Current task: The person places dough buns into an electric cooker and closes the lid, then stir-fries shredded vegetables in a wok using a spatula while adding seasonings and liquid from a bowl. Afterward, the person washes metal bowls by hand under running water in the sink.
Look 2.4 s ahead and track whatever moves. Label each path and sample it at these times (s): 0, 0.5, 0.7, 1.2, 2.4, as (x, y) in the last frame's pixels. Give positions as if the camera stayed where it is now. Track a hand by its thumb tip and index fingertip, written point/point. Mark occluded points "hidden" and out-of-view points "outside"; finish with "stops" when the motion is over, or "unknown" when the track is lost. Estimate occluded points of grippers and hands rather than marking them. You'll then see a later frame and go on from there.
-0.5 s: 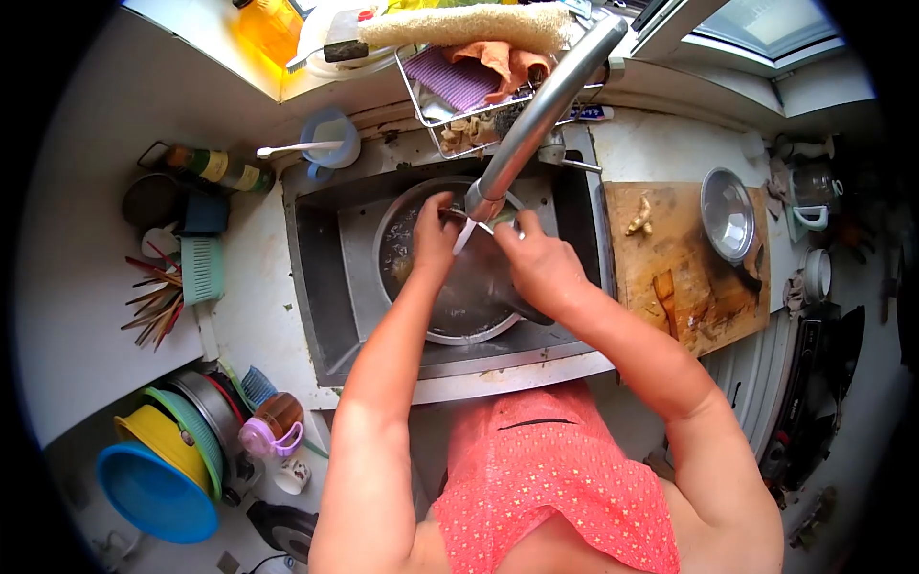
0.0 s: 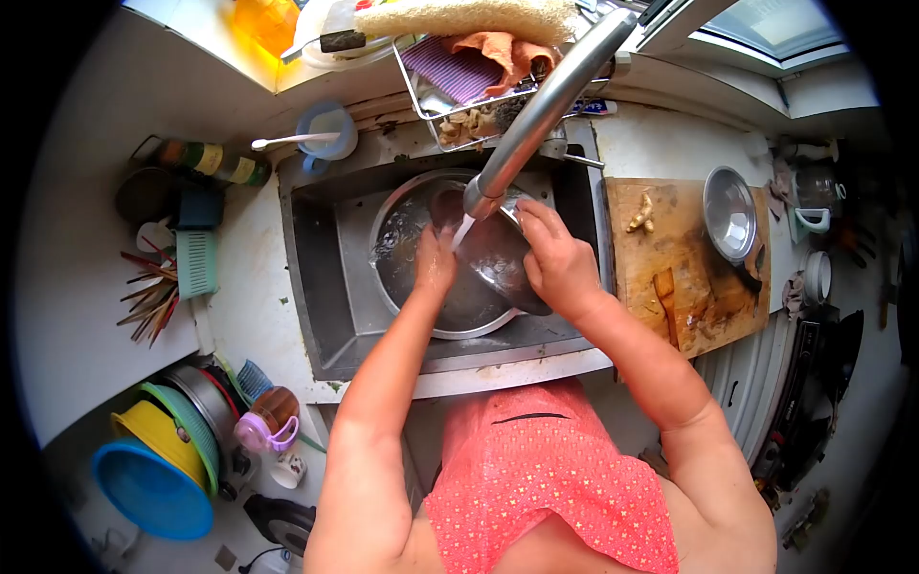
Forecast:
large stainless steel bowl: (492, 254) (488, 271) (478, 301) (482, 300) (480, 239)
left hand: (447, 228)/(442, 222) (483, 310)/(484, 290) (449, 308)/(452, 294) (446, 302)/(447, 292) (451, 266)/(443, 261)
right hand: (534, 252)/(520, 223) (452, 351)/(436, 311) (465, 245)/(465, 224) (483, 232)/(487, 212) (541, 254)/(549, 209)

